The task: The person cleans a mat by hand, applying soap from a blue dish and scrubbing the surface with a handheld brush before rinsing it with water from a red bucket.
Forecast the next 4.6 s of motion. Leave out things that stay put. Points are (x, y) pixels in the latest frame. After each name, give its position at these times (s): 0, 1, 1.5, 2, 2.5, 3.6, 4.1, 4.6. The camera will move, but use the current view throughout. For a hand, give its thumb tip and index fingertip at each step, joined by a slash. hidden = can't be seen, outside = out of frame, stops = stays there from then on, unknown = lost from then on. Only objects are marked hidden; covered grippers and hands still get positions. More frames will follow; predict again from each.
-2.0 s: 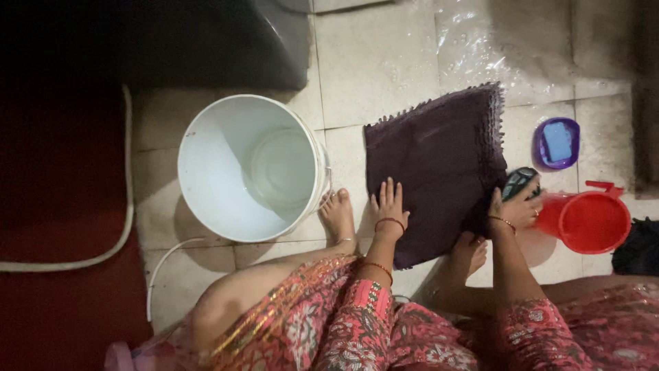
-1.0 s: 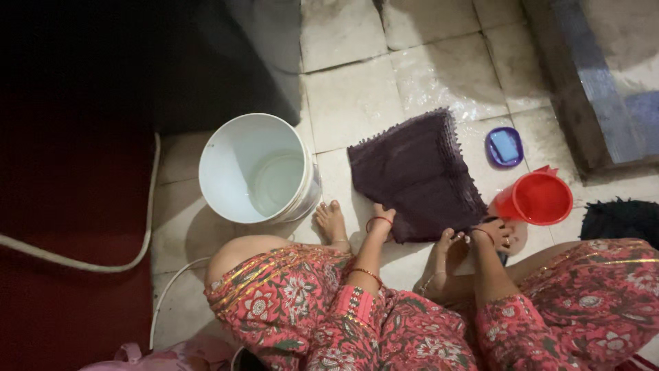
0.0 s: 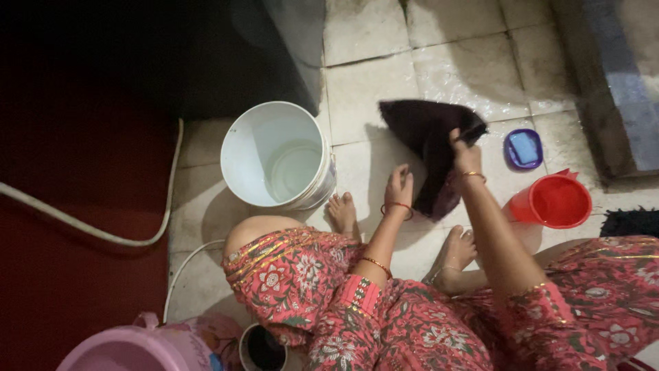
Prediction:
dark purple fringed mat: (435, 139) (487, 154) (489, 154) (470, 146) (427, 168) (417, 172) (409, 177) (421, 172)
left hand: (410, 174)/(405, 164) (368, 190)/(356, 190) (415, 183)/(424, 212) (409, 165)/(404, 159) (401, 201)/(400, 190) (376, 177)/(381, 189) (384, 193)/(376, 188) (375, 191)/(373, 189)
right hand: (455, 133)/(451, 146) (535, 136)/(512, 130) (534, 136)/(513, 130) (515, 126)/(509, 122) (455, 200)/(459, 200) (414, 202)/(405, 177) (395, 212)/(398, 172) (396, 201)/(393, 171)

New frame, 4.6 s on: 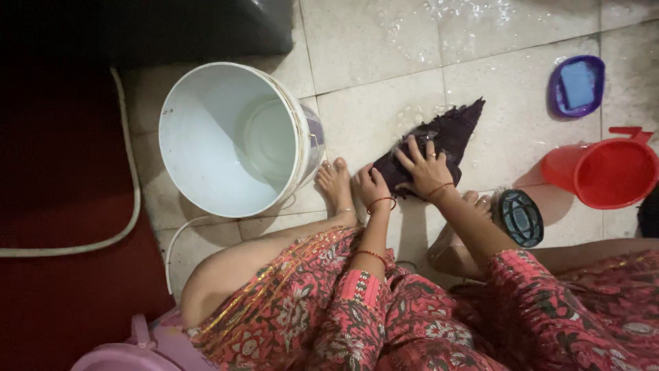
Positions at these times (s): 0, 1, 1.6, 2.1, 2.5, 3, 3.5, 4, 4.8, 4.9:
dark purple fringed mat: (432, 147) (427, 150) (429, 165) (448, 160) (449, 165) (452, 154) (457, 148) (447, 165) (457, 169) (455, 168)
left hand: (374, 169)/(371, 165) (371, 155)/(368, 156) (393, 155)/(395, 153) (433, 194)/(429, 155) (409, 178)/(416, 166) (415, 164)/(417, 157) (416, 160)/(418, 152) (423, 159)/(414, 157) (422, 194)/(436, 171) (419, 199)/(425, 170)
right hand: (400, 186)/(396, 149) (397, 157)/(398, 139) (430, 188)/(427, 169) (449, 162)/(469, 131) (419, 158)/(442, 129) (425, 126)/(441, 125) (428, 118)/(441, 121) (438, 144)/(445, 143) (425, 183)/(455, 148) (422, 177)/(445, 143)

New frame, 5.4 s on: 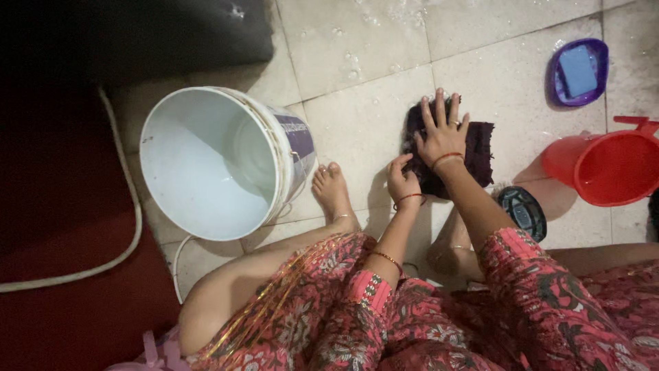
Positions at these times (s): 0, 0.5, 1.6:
dark purple fringed mat: (451, 149) (452, 155) (436, 165)
left hand: (408, 174)/(409, 156) (407, 173)/(405, 158) (417, 180)/(385, 165)
right hand: (414, 136)/(424, 98) (414, 137)/(434, 116) (414, 186)/(435, 179)

